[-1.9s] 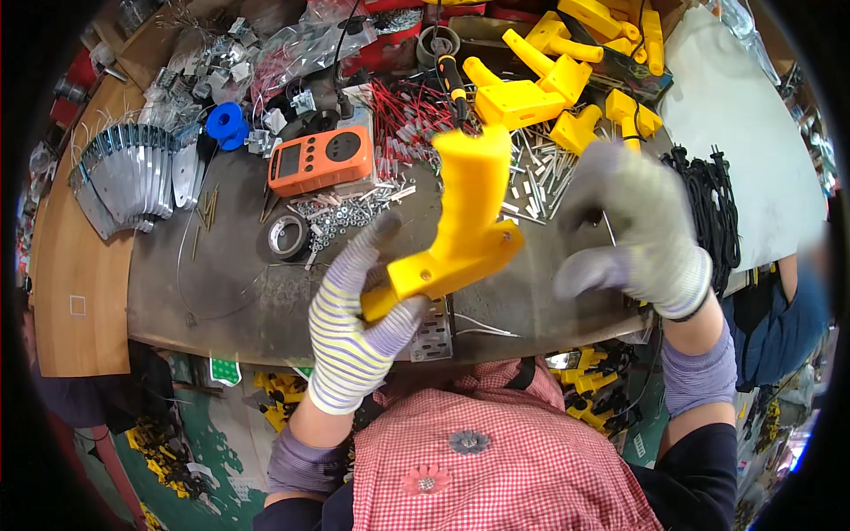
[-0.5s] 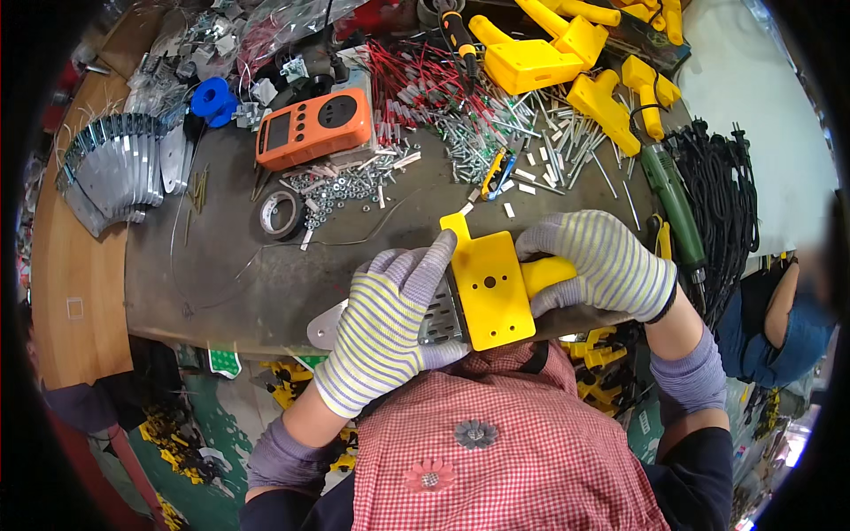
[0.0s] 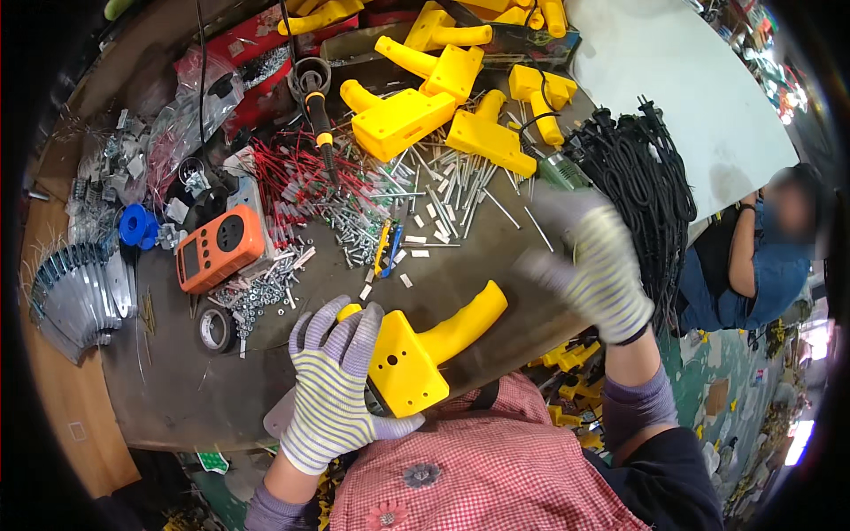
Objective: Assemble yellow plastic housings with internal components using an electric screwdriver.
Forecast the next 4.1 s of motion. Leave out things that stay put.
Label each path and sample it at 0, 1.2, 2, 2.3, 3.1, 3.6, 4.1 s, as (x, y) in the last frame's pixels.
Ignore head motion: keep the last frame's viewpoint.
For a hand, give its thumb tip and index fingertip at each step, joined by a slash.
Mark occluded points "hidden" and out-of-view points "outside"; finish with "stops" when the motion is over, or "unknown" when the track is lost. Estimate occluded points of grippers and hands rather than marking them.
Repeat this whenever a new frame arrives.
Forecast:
green electric screwdriver: (571, 183) (527, 259) stops
left hand: (423, 419)/(376, 309) (413, 410)/(376, 310) (336, 361)/(327, 360) (349, 367)/(341, 368) (351, 367)/(343, 356) (358, 369)/(347, 354) (356, 364)/(350, 352)
right hand: (539, 272)/(541, 209) (617, 209)/(567, 200) (614, 210)/(562, 196) (614, 209)/(565, 202) (618, 208)/(568, 197) (614, 210)/(568, 204) (616, 210)/(572, 204)

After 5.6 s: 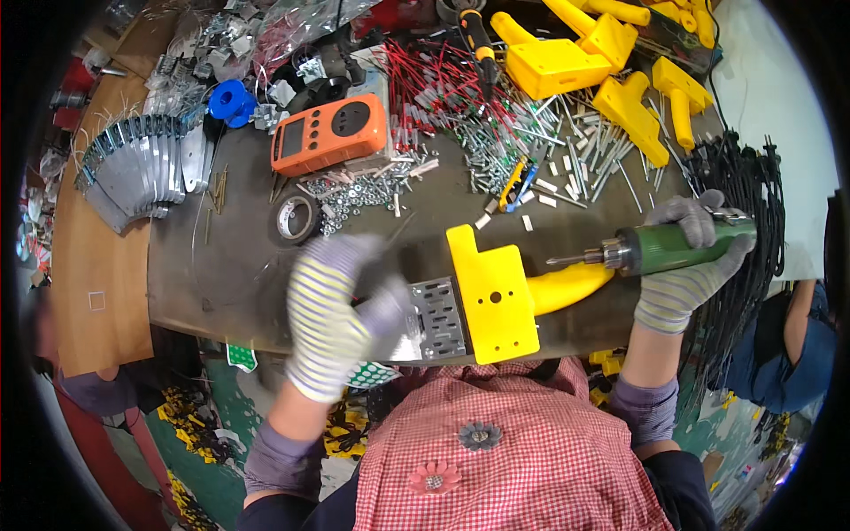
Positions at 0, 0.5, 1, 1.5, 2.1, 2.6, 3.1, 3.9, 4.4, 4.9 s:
yellow plastic housing half with handle: (498, 297) (498, 297) (498, 297) (498, 297) (498, 297) (498, 297) (498, 297) (498, 297) (498, 297) (485, 319)
metal heating plate with perforated bracket: (401, 324) (401, 324) (401, 324) (401, 324) (401, 324) (401, 324) (401, 324) (401, 324) (405, 317) (378, 320)
green electric screwdriver: (671, 246) (661, 302) (657, 298) (657, 297) (657, 299) (650, 296) (651, 299) (645, 297) (704, 212) (645, 164)
left hand: (400, 291)/(380, 248) (354, 223)/(347, 217) (445, 352)/(440, 352) (450, 354)/(441, 351) (451, 354)/(441, 349) (449, 355)/(439, 349) (450, 358)/(444, 341) (449, 361)/(448, 347) (436, 360)/(421, 308) (397, 353)/(410, 315)
right hand: (749, 244)/(717, 195) (735, 290)/(707, 253) (732, 282)/(704, 257) (730, 280)/(701, 253) (731, 277)/(700, 254) (725, 275)/(694, 254) (723, 278)/(690, 256) (719, 275)/(688, 255) (721, 196)/(702, 157) (569, 152)/(573, 118)

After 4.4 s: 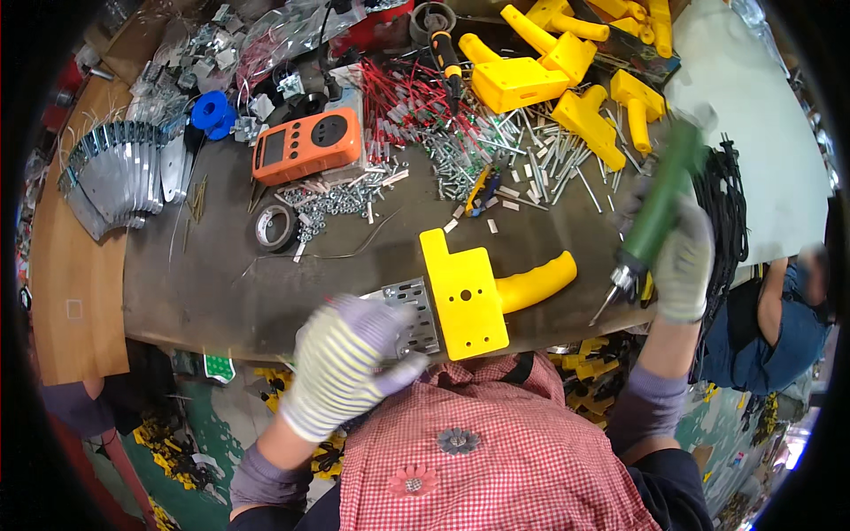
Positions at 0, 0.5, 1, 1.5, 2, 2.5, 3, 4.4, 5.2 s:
yellow plastic housing half with handle: (469, 295) (458, 317) (452, 317) (452, 317) (451, 321) (458, 321) (446, 321) (467, 322) (476, 373)
metal heating plate with perforated bracket: (382, 316) (356, 323) (354, 323) (354, 323) (348, 329) (354, 330) (346, 329) (333, 330) (327, 402)
green electric screwdriver: (660, 206) (612, 177) stops
indicator light with red and black leads: hidden hidden hidden (466, 238) (496, 283) (498, 281) (461, 261) (518, 276) (534, 389)
indicator light with red and black leads: hidden hidden hidden hidden (410, 240) (424, 253) (418, 253) (486, 265) (465, 421)
left hand: (413, 361)/(396, 310) (374, 356)/(385, 318) (383, 127)/(391, 111) (408, 79)/(401, 60) (400, 258)/(398, 240) (412, 272)/(405, 254) (412, 264)/(401, 253) (461, 327)/(425, 271) (480, 406)/(447, 358)
right hand: (676, 189)/(657, 157) (530, 160)/(533, 129) (502, 169)/(502, 139) (455, 274)/(450, 258) (470, 294)/(460, 281) (474, 292)/(464, 272) (464, 273)/(452, 250) (482, 289)/(480, 272) (478, 389)/(480, 349)

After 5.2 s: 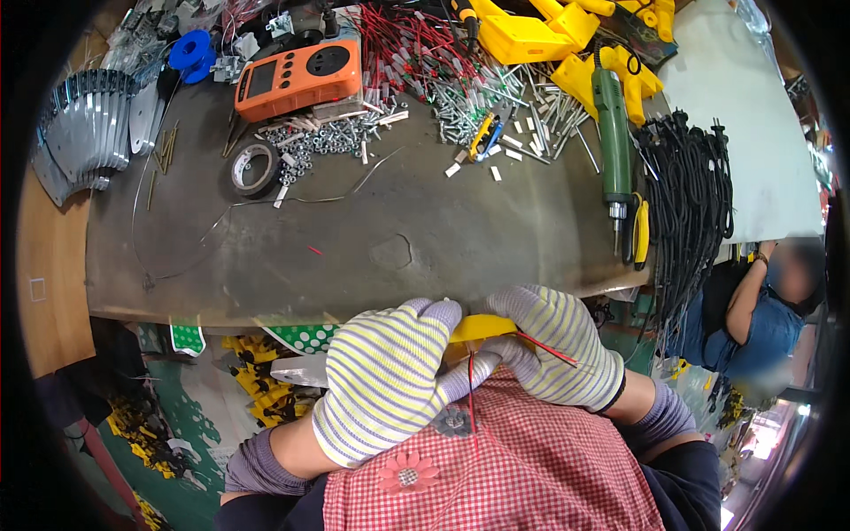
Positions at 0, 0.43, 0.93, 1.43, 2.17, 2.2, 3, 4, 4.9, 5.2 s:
yellow plastic housing half with handle: (478, 332) (483, 340) (479, 329) (455, 278) stops
metal heating plate with perforated bracket: (319, 372) (307, 385) (304, 385) (328, 299) stops
indicator light with red and black leads: (545, 348) (546, 351) (528, 326) (473, 192) (469, 195) (460, 202) (457, 209) (449, 218) (454, 219) (456, 217)
indicator light with red and black leads: (471, 385) (460, 323) (446, 247) (432, 178) (424, 195) (424, 195) (433, 204) (434, 216) stops
left hand: (485, 368)/(448, 316) (479, 400)/(446, 311) (455, 361)/(441, 308) (416, 227)/(397, 195) (368, 261)/(362, 234) (355, 325)/(350, 297) (425, 224)/(420, 208) (410, 252)/(410, 220) (424, 250)/(423, 224) (429, 251)/(427, 225)
right hand: (483, 349)/(485, 305) (470, 364)/(478, 308) (461, 345)/(480, 302) (437, 216)/(445, 199) (456, 216)/(466, 177) (476, 217)/(486, 171) (464, 226)/(469, 213) (432, 258)/(435, 243) (444, 266)/(442, 250) (446, 265)/(445, 246)

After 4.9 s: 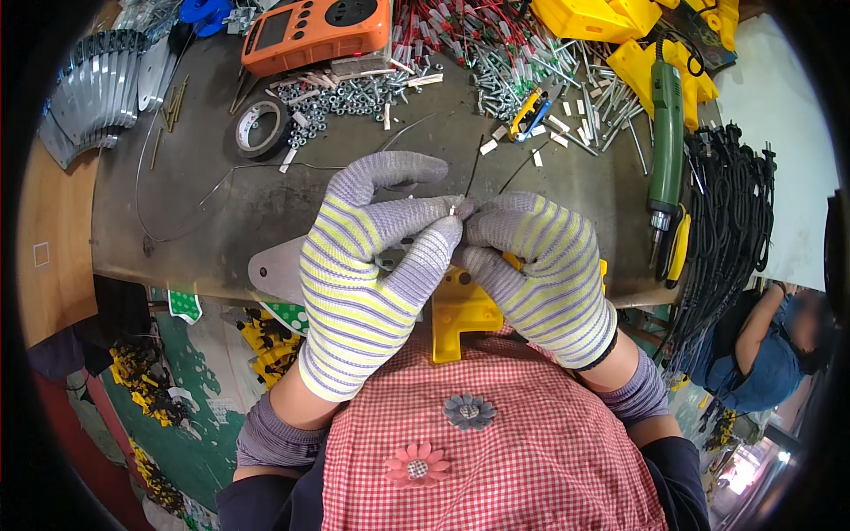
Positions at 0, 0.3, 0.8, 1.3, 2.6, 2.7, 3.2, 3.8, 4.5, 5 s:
indicator light with red and black leads: (486, 203) (488, 202) (495, 212) (495, 202) (511, 195) (508, 194) (508, 195) (519, 190) (516, 184) (510, 189)
indicator light with red and black leads: (467, 194) (469, 193) (472, 174) (470, 198) (477, 190) (477, 189) (474, 187) (476, 187) (463, 181) (461, 186)
left hand: (447, 235)/(450, 204) (452, 237)/(454, 206) (446, 258)/(458, 232) (466, 264)/(468, 240) (473, 266)/(473, 240) (464, 270)/(471, 253) (450, 259)/(452, 235) (452, 258)/(461, 242) (451, 256)/(453, 242) (444, 256)/(448, 236)
right hand: (467, 255)/(468, 236) (470, 254)/(471, 233) (506, 247)/(507, 236) (529, 244)/(516, 218) (520, 259)/(525, 247) (514, 277)/(520, 272) (519, 268)/(525, 247) (519, 251)/(516, 241) (572, 122)/(579, 114) (563, 129)/(569, 116)

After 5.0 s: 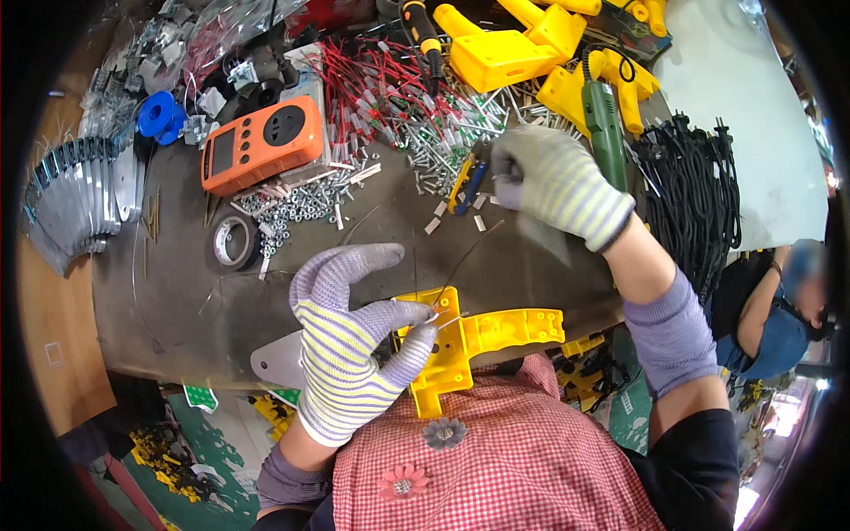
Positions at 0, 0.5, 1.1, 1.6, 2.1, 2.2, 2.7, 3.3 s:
indicator light with red and black leads: (460, 263) (462, 263) (464, 267) (453, 279) (455, 264) (456, 261) (458, 247) (452, 246)
small white insulating sleeve: hidden hidden hidden (461, 304) (445, 317) (441, 320) hidden hidden
left hand: (412, 333)/(411, 317) (402, 333)/(403, 322) (419, 333)/(417, 315) (419, 335)/(414, 318) (414, 339)/(413, 316) (414, 340)/(414, 317) (399, 338)/(386, 331) (397, 340)/(386, 321)
right hand: (507, 181)/(511, 167) (533, 183)/(538, 173) (537, 203)/(543, 191) (475, 308)/(470, 288) (448, 330)/(437, 317) (451, 334)/(442, 315) (431, 323)/(439, 293) (450, 313)/(455, 288)

